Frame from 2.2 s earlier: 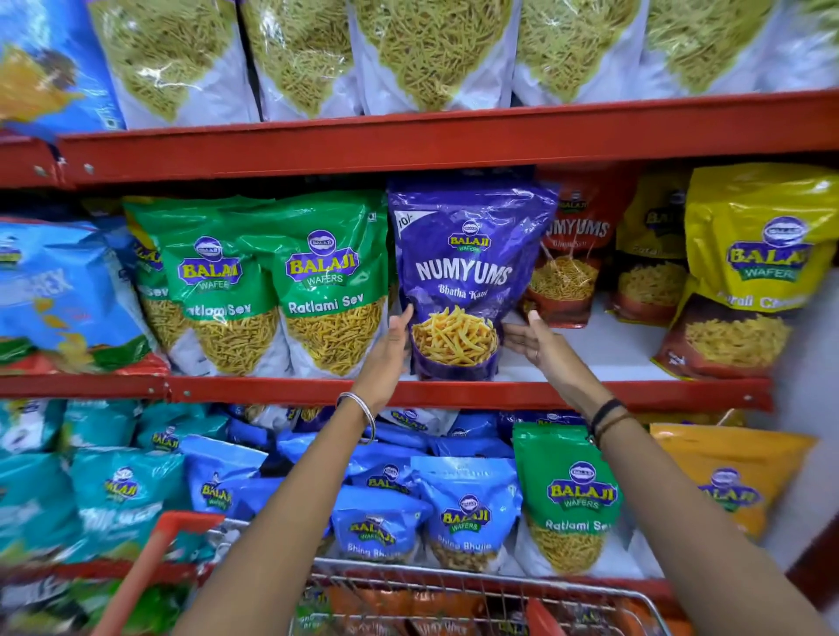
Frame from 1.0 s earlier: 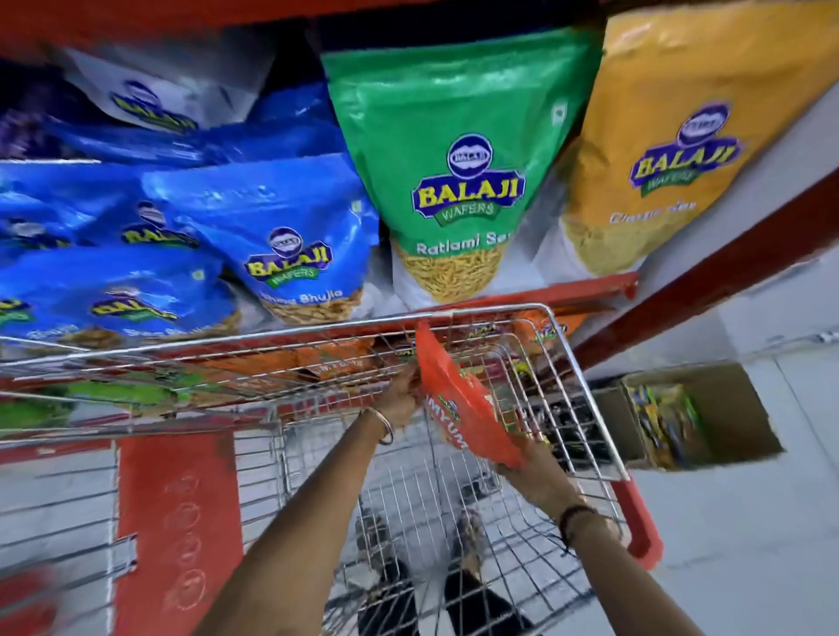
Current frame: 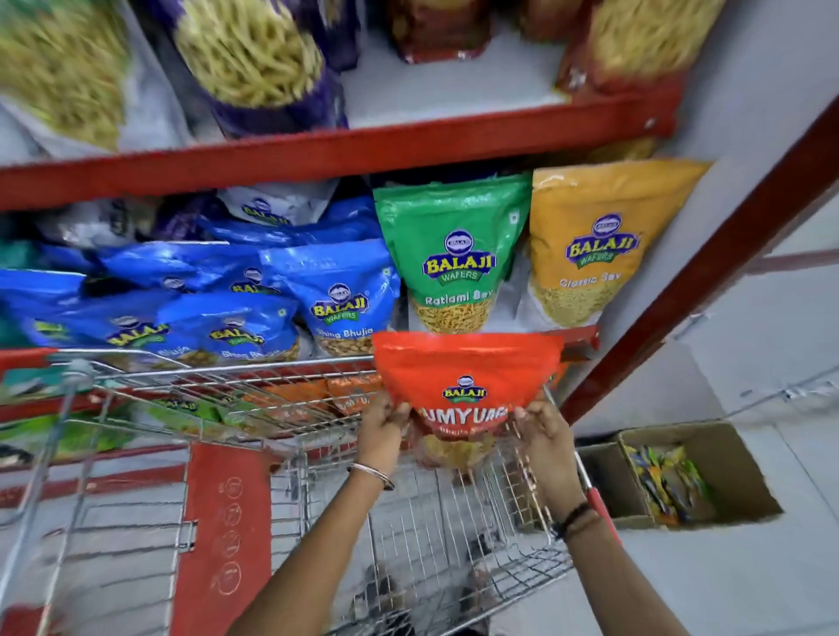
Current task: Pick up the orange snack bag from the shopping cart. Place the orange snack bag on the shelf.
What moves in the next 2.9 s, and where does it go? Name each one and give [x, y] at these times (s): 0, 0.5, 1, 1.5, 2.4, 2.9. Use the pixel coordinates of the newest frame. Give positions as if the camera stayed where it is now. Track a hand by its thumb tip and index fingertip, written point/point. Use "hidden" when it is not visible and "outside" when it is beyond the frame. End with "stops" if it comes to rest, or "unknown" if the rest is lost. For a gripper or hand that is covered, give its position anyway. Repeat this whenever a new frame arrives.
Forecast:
orange Numyums snack bag: [464, 396] [478, 202] outside outside outside outside
left hand: [409, 406]/[410, 382] [383, 240]/[359, 268] outside outside outside outside
right hand: [516, 412]/[520, 418] [576, 218]/[588, 231] outside outside outside outside/[523, 25]

